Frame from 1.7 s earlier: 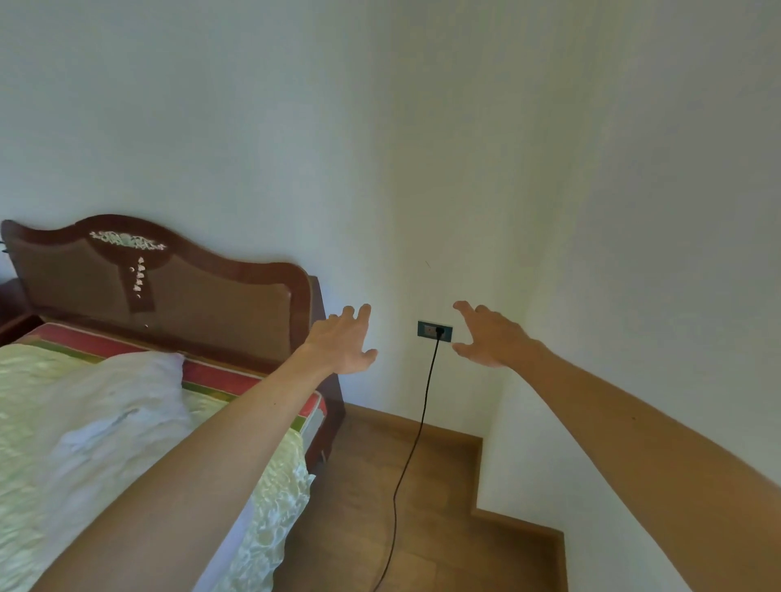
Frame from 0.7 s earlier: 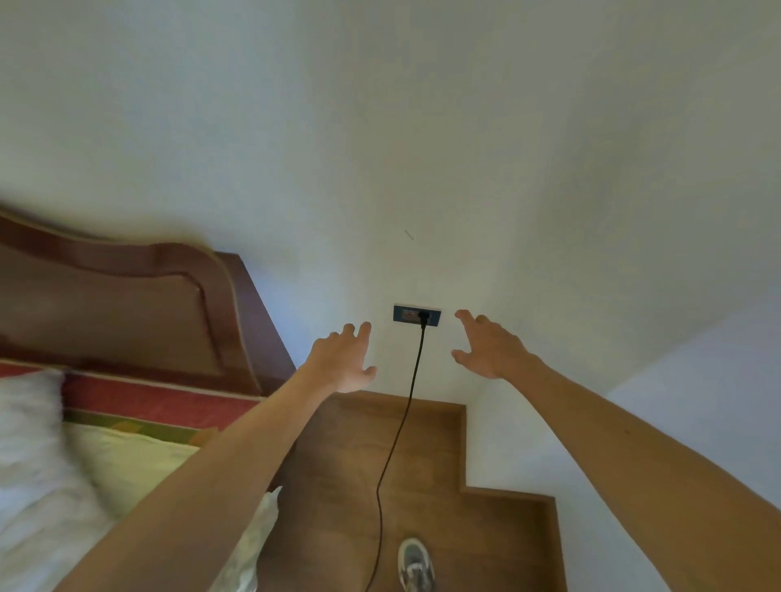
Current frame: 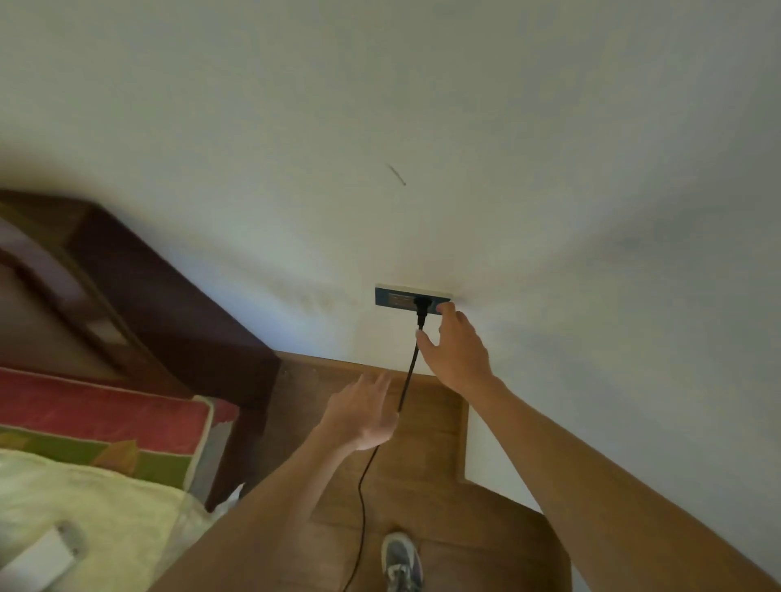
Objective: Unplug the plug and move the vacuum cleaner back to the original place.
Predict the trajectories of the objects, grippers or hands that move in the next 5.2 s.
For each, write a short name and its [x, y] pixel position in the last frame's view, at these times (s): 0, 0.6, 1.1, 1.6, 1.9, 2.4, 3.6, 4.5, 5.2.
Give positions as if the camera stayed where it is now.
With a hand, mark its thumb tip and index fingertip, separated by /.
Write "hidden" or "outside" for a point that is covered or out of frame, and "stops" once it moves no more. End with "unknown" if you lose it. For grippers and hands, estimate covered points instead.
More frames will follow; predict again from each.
black power plug with cord: [422, 306] [423, 306] [422, 307] [422, 308] [421, 310] [421, 310] [421, 310] [378, 396] [98, 488]
left hand: [400, 413]/[395, 367] [412, 417]/[417, 399] [413, 433]/[415, 410] [410, 439]/[412, 414] [405, 440]/[408, 415] [403, 440]/[408, 416] [401, 439]/[405, 414] [368, 538]/[372, 519] outside
right hand: [418, 328]/[436, 307] [414, 309]/[425, 315] [416, 306]/[425, 316] [415, 310]/[422, 318] [416, 310]/[424, 319] [416, 309]/[424, 318] [415, 310]/[423, 318] [375, 397]/[381, 407] [95, 486]/[119, 487]

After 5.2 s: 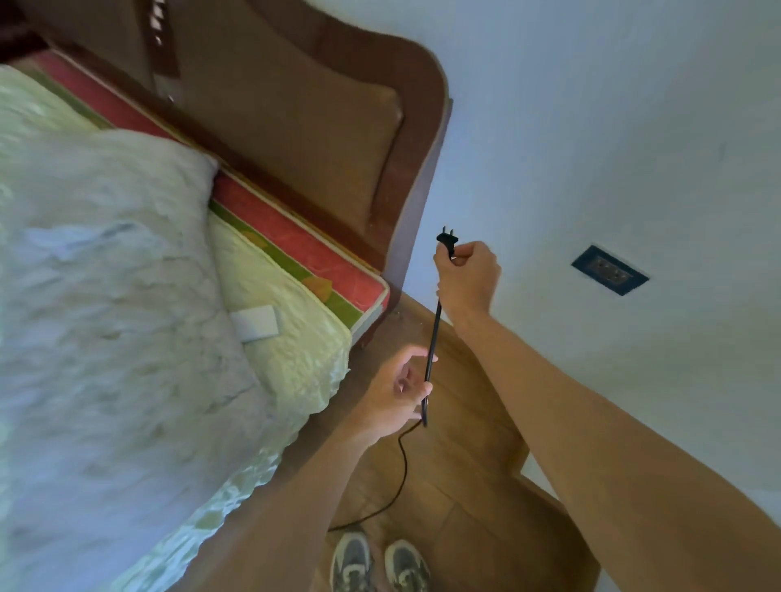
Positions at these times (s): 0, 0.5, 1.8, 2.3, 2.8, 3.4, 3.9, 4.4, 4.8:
black power plug with cord: [448, 242] [266, 235] hidden hidden hidden hidden hidden hidden hidden
left hand: [434, 385]/[441, 361] [322, 394]/[317, 377] outside unknown
right hand: [441, 241]/[451, 250] [262, 241]/[277, 248] unknown

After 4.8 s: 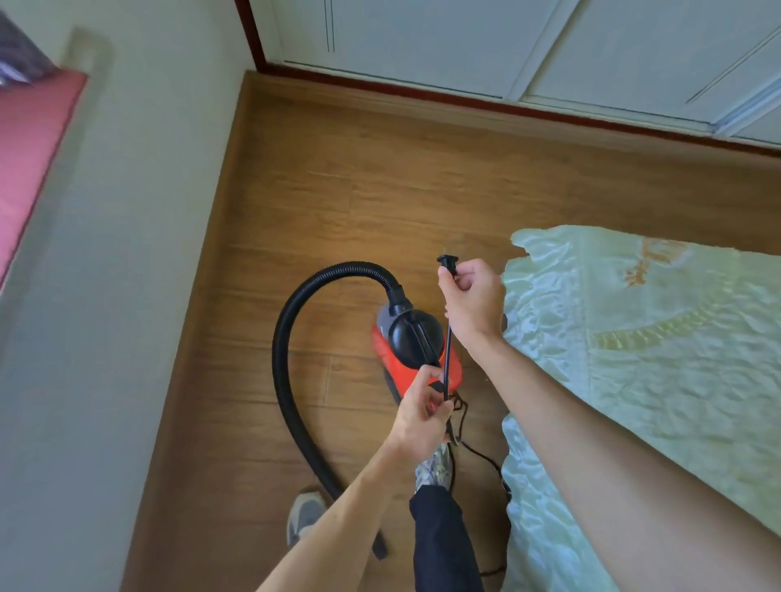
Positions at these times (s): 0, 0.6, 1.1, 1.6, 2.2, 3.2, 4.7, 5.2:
black power plug with cord: [448, 262] [423, 289] [406, 304] [408, 308] [412, 303] [409, 304] outside hidden
red vacuum cleaner with black hose: [416, 350] [416, 350] [416, 350] [416, 350] [417, 355] [418, 355] [530, 112] hidden
left hand: [442, 403]/[448, 383] [441, 386]/[445, 369] [433, 389]/[429, 378] [437, 386]/[431, 375] [399, 392]/[379, 391] [297, 398]/[283, 389] outside unknown
right hand: [441, 267]/[451, 276] [421, 293]/[427, 298] [406, 307]/[410, 309] [403, 318]/[413, 313] [411, 326]/[418, 322] [408, 326]/[416, 322] outside unknown

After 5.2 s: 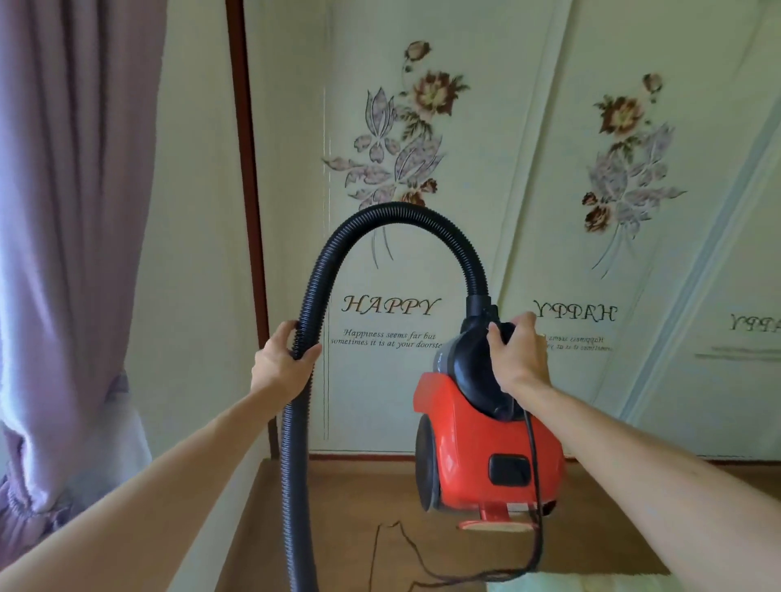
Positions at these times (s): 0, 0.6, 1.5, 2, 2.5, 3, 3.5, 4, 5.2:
black power plug with cord: [493, 314] [549, 243] [601, 212] [671, 232] [741, 239] outside outside outside outside
red vacuum cleaner with black hose: [488, 427] [545, 333] [572, 274] [634, 287] [699, 290] [735, 293] outside outside outside
left hand: [317, 342]/[299, 320] [408, 254]/[391, 237] [486, 223]/[478, 213] [558, 235]/[552, 227] [623, 238]/[617, 230] [678, 243]/[674, 236] [741, 249]/[738, 242] outside outside
right hand: [493, 321]/[510, 331] [547, 247]/[560, 255] [600, 214]/[611, 224] [667, 235]/[679, 242] [736, 243]/[747, 250] [780, 250]/outside outside outside outside

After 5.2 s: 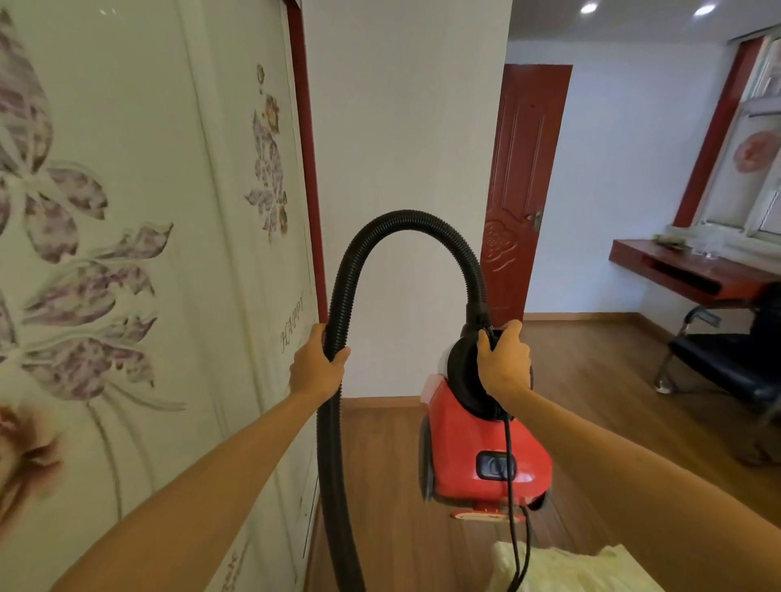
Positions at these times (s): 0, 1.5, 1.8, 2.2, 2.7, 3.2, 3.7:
black power plug with cord: [483, 322] [426, 287] [415, 308] [406, 341] [403, 374] [402, 387] [401, 391]
red vacuum cleaner with black hose: [484, 427] [427, 325] [414, 336] [401, 360] [400, 390] [398, 404] [398, 408]
left hand: [348, 344]/[330, 327] [363, 297]/[355, 290] [360, 316]/[352, 310] [359, 348]/[353, 343] [359, 383]/[355, 378] [360, 397]/[356, 393] [359, 399]/[354, 394]
right hand: [485, 333]/[498, 338] [427, 291]/[432, 294] [415, 310]/[420, 313] [406, 344]/[410, 346] [401, 377]/[406, 378] [399, 391]/[405, 393] [398, 398]/[403, 398]

